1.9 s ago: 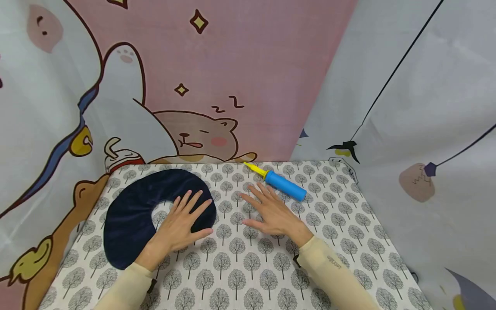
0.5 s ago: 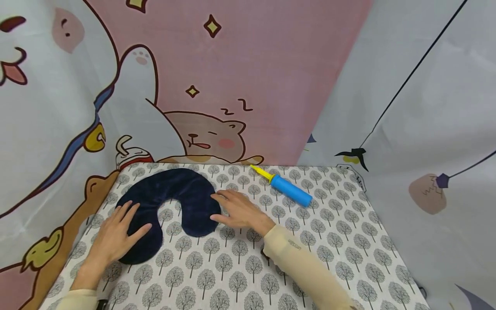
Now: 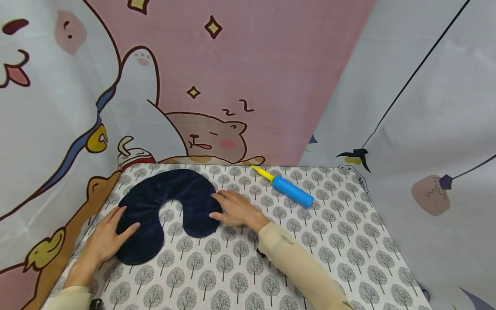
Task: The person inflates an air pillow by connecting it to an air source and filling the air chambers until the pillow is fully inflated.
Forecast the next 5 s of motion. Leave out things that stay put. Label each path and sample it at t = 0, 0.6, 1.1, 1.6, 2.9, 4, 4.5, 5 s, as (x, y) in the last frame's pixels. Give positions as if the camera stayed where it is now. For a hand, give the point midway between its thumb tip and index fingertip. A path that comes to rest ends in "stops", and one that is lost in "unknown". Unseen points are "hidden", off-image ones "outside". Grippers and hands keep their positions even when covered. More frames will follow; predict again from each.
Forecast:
navy U-shaped air pillow: (167, 185) (167, 185) (168, 185) (168, 184) (208, 185) (218, 188) (219, 190) (221, 191)
left hand: (136, 216) (130, 220) (127, 217) (127, 221) (170, 205) (178, 189) (187, 195) (209, 217)
right hand: (216, 204) (218, 205) (218, 203) (218, 201) (254, 208) (245, 239) (249, 220) (252, 199)

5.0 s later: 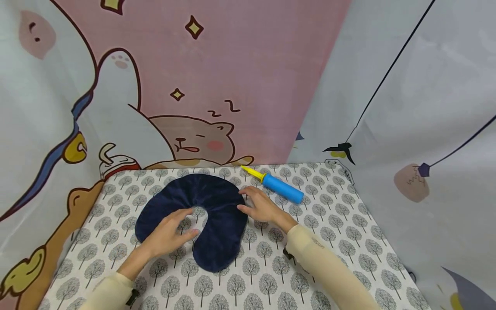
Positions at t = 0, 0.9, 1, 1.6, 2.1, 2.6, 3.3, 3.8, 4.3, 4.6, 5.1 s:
navy U-shaped air pillow: (212, 193) (212, 193) (212, 193) (213, 195) (220, 198) (219, 202) (219, 203) (219, 203) (220, 206) (226, 209) (229, 213)
left hand: (200, 221) (211, 235) (211, 237) (205, 235) (195, 229) (184, 229) (185, 219) (158, 220) (154, 218) (162, 209) (171, 196)
right hand: (243, 200) (240, 190) (240, 189) (242, 193) (249, 204) (246, 221) (248, 214) (242, 199) (243, 203) (249, 208) (254, 215)

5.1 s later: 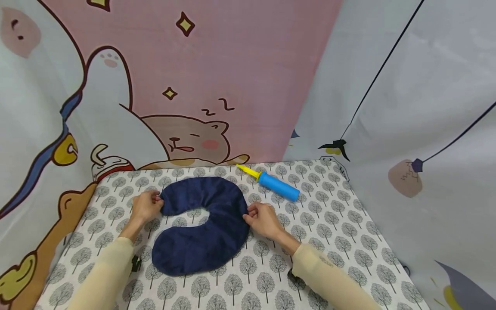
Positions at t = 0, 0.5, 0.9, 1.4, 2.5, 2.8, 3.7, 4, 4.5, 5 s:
navy U-shaped air pillow: (226, 213) (226, 214) (227, 214) (228, 215) (228, 214) (228, 214) (226, 222) (224, 227) (221, 230) (226, 212)
left hand: (165, 196) (195, 206) (229, 234) (235, 245) (240, 245) (242, 246) (230, 258) (220, 263) (212, 261) (243, 234)
right hand: (251, 214) (253, 226) (252, 241) (249, 248) (246, 244) (247, 243) (256, 226) (259, 220) (258, 218) (258, 216)

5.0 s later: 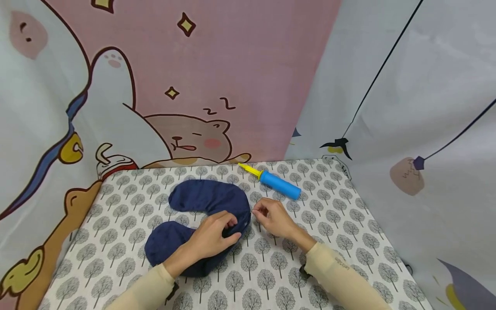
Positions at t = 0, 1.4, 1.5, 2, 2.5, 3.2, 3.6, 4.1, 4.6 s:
navy U-shaped air pillow: (227, 209) (227, 214) (227, 214) (228, 218) (228, 218) (229, 228) (225, 231) (222, 233) (223, 239)
left hand: (243, 232) (253, 236) (253, 238) (254, 243) (250, 241) (231, 236) (220, 233) (218, 231) (233, 234)
right hand: (259, 214) (264, 213) (265, 211) (265, 201) (265, 201) (259, 220) (252, 237) (252, 238) (249, 235)

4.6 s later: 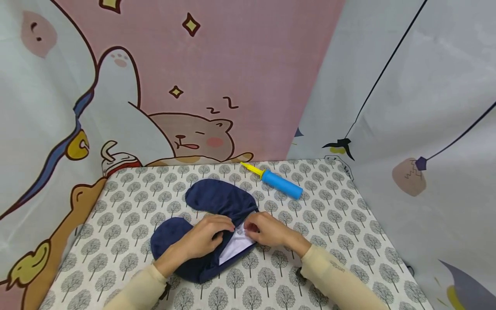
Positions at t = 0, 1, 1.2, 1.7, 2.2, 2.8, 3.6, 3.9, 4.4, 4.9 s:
left hand: (234, 232) (234, 234) (234, 234) (236, 233) (245, 228) stops
right hand: (250, 233) (245, 234) (244, 234) (244, 232) (244, 227) (243, 227) (242, 225) (242, 225) (244, 220) (245, 221)

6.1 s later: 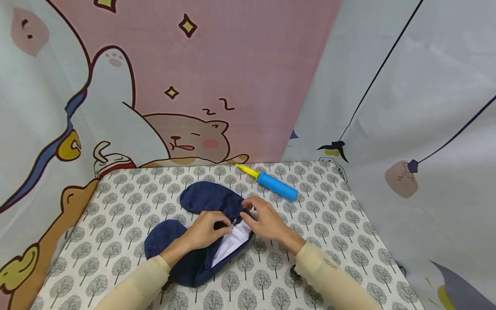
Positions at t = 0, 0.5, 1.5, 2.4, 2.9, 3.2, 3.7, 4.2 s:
blue and yellow hand pump: (270, 183) (270, 183) (269, 182) (271, 184) (271, 193) (277, 203) (281, 214) (280, 215)
right hand: (247, 210) (271, 187) (275, 182) (280, 184) (281, 195) (287, 205) (293, 215) (292, 215)

